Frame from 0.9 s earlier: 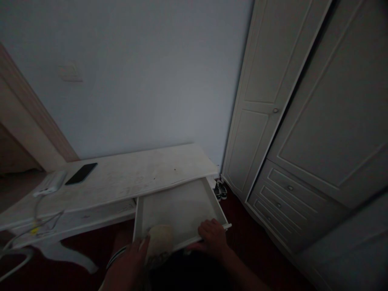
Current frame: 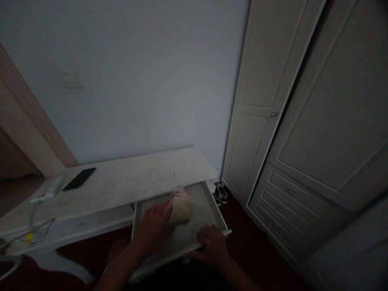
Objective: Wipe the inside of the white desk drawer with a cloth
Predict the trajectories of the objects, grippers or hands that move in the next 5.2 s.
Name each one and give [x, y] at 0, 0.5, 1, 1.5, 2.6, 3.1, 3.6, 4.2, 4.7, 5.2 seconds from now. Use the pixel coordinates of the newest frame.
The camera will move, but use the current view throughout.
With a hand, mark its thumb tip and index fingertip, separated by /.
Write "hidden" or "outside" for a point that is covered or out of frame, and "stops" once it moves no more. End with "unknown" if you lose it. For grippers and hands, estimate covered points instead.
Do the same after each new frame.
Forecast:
beige patterned cloth: [180, 208] [193, 221] [163, 222] [183, 202] [194, 213] [200, 218] [166, 218] [186, 220] [186, 215] [196, 213]
left hand: [164, 228]/[173, 208] [179, 244]/[185, 223] [163, 263]/[168, 253] [164, 264]/[168, 255] [166, 259]/[167, 256] [164, 260]/[166, 255] stops
right hand: [185, 255]/[199, 241] [185, 240]/[186, 219] [152, 238]/[148, 220] [176, 196]/[179, 189] unknown

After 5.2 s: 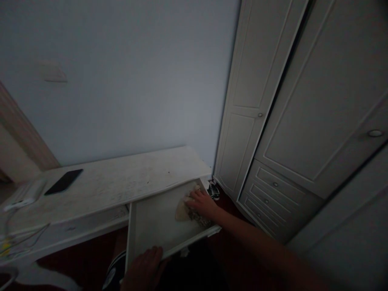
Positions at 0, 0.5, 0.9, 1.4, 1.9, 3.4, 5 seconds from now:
beige patterned cloth: [192, 209] [190, 207] [154, 216] [183, 207] [170, 208] [149, 227] [187, 193]
right hand: [192, 209]/[186, 203] [195, 212]/[184, 198] [151, 224]/[150, 210] [181, 206]/[179, 198] [163, 204]/[162, 196] [140, 228]/[141, 215] [174, 191]/[170, 190]

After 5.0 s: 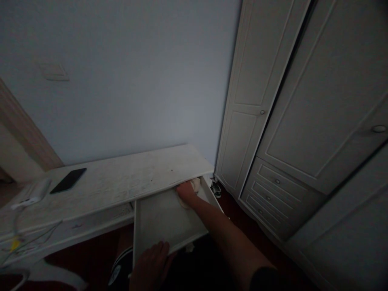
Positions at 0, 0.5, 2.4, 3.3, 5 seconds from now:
beige patterned cloth: [190, 191] [151, 213] [199, 216] [205, 228] [202, 221]
white desk drawer: [178, 215] [176, 215] [174, 216] [173, 217] [173, 207]
left hand: [167, 253]/[167, 248] [167, 252]/[168, 247] [165, 255]/[167, 247] [166, 255]/[169, 248] [167, 232]/[165, 233]
right hand: [177, 189]/[173, 188] [144, 225]/[139, 212] [199, 223]/[197, 210] [203, 248]/[200, 223] [202, 217]/[206, 210]

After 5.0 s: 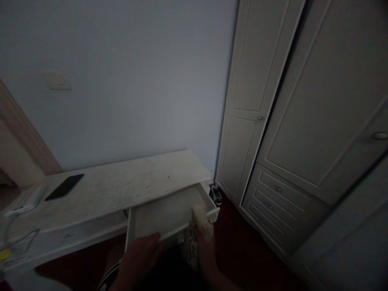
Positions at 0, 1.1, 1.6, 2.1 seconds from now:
beige patterned cloth: [198, 231] hidden hidden [225, 196]
left hand: [161, 243]/[159, 243] [162, 232]/[161, 233] [156, 250]/[159, 249] [150, 263]/[153, 258]

